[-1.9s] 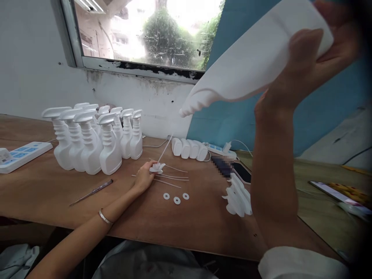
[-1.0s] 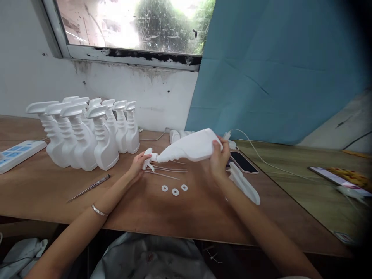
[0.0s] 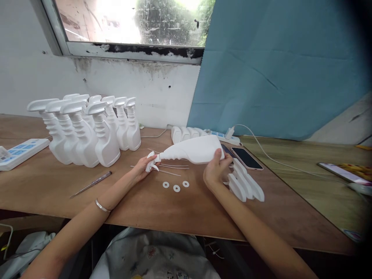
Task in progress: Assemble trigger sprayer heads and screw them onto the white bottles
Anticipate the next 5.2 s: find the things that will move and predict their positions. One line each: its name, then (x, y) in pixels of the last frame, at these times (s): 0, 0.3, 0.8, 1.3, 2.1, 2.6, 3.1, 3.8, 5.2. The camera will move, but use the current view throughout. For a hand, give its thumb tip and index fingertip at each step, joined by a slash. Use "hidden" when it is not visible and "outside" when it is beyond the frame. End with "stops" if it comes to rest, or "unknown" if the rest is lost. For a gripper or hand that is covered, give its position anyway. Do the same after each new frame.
white plastic bottle: (195, 150) (193, 151) (188, 149) (187, 152) (185, 156) (183, 145) (183, 154) (173, 160) (157, 177)
white trigger sprayer head with dip tube: (152, 161) (151, 161) (149, 160) (147, 158) (149, 155) (145, 156) (146, 152) (135, 141) (132, 144)
left hand: (156, 156)/(158, 156) (156, 155)/(157, 155) (155, 155)/(154, 154) (153, 154)/(152, 152) (158, 158)/(156, 151) (152, 151)/(152, 151) (155, 154)/(152, 147) (138, 141)/(139, 142) (139, 143)/(147, 146)
right hand: (220, 151)/(222, 154) (218, 151)/(220, 155) (212, 153)/(213, 150) unknown

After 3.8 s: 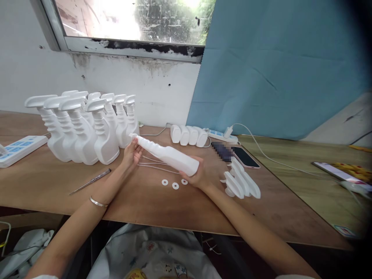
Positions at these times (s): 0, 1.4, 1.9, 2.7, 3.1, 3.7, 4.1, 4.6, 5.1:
white plastic bottle: (173, 158) (157, 174) (161, 165) (154, 172) (161, 160) (120, 142) (121, 139) (122, 143) (122, 143)
white trigger sprayer head with dip tube: (134, 139) (132, 142) (133, 140) (128, 141) (143, 128) (115, 108) stops
white trigger sprayer head: (233, 186) (233, 186) (233, 186) (233, 186) (233, 186) (233, 186) (233, 186) (233, 186) (206, 180)
left hand: (138, 139)/(138, 140) (138, 141)/(147, 144) (128, 136)/(139, 137) (137, 139)/(139, 140) (165, 164)/(165, 156) (125, 155)/(116, 143) (125, 152)/(113, 139) (121, 166)/(115, 163) (166, 185)/(167, 185)
right hand: (180, 173)/(187, 159) (169, 185)/(164, 187) (168, 183)/(174, 165) (167, 182)/(164, 183) (172, 174)/(167, 170) (176, 170)/(172, 161) (178, 167)/(174, 160) (209, 167)/(208, 164) (222, 173)/(217, 173)

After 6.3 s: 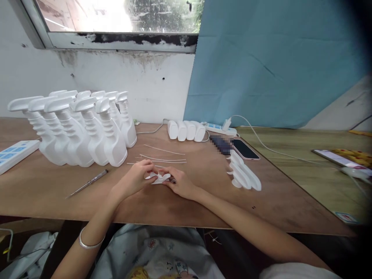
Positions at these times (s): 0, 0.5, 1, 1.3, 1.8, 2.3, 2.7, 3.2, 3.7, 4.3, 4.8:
white trigger sprayer head: (159, 177) (156, 179) (158, 182) (157, 183) (157, 181) (167, 183) (169, 182) (167, 182) (167, 182) (163, 183) (160, 183)
thin white dip tube: (152, 165) (152, 165) (152, 165) (152, 165) (152, 165) (152, 165) (156, 165) (195, 138) (189, 145) (175, 147) (165, 153)
left hand: (157, 176)/(157, 176) (152, 182)/(154, 179) (157, 184)/(155, 185) (157, 185)/(154, 188) (159, 184)/(158, 180) (165, 186)/(161, 183) (167, 187)/(161, 182) (167, 187)/(162, 179) (167, 187)/(160, 181) (166, 186)/(160, 181) (165, 186)/(159, 184)
right hand: (164, 182)/(160, 172) (165, 183)/(157, 176) (161, 186)/(161, 182) (161, 187)/(159, 185) (163, 186)/(160, 180) (174, 165)/(172, 161) (176, 166)/(175, 167) (180, 157)/(179, 156) (174, 164)/(175, 164) (164, 175)/(166, 175) (162, 176)/(162, 179)

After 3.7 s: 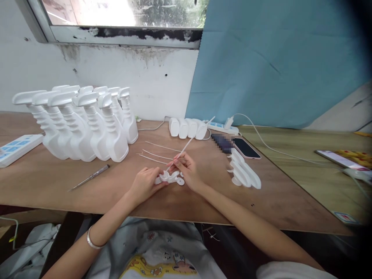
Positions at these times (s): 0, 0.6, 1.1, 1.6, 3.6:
white plastic bottle: (174, 127) (174, 127) (174, 127) (174, 127) (176, 111)
thin white dip tube: (191, 141) (177, 143) (166, 149) (170, 151) (161, 168)
right hand: (175, 160)/(176, 160) (165, 170)/(167, 171) (163, 171)/(163, 175) (179, 142)/(180, 134) (197, 65)/(206, 60)

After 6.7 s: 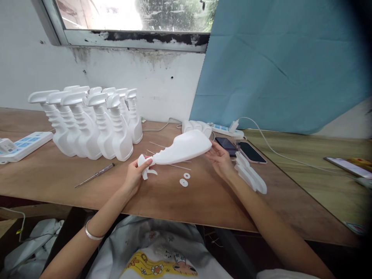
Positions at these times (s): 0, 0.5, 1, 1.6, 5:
white plastic bottle: (185, 147) (187, 154) (190, 160) (186, 164) (131, 140)
white trigger sprayer head: (145, 166) (149, 166) (153, 171) (139, 172) (123, 100)
left hand: (152, 160)/(151, 158) (159, 167)/(156, 162) (157, 175)/(163, 170) (160, 187)/(169, 188) (123, 150)/(114, 142)

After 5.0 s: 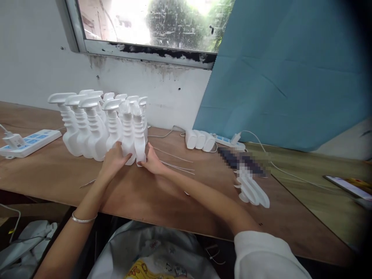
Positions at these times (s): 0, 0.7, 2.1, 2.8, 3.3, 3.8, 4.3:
white trigger sprayer head: (248, 192) (248, 192) (203, 174) (170, 183) (165, 185) (163, 190) (165, 191)
left hand: (131, 154)/(123, 145) (136, 161)/(133, 157) (171, 204)/(171, 207) (168, 182)/(169, 179) (170, 190)/(167, 184) (161, 189)/(161, 190) (162, 190)/(162, 192)
right hand: (136, 164)/(148, 142) (182, 166)/(179, 157) (209, 174)/(205, 169) (172, 179)/(169, 177) (164, 192)/(164, 184) (166, 195)/(166, 191) (166, 196)/(165, 196)

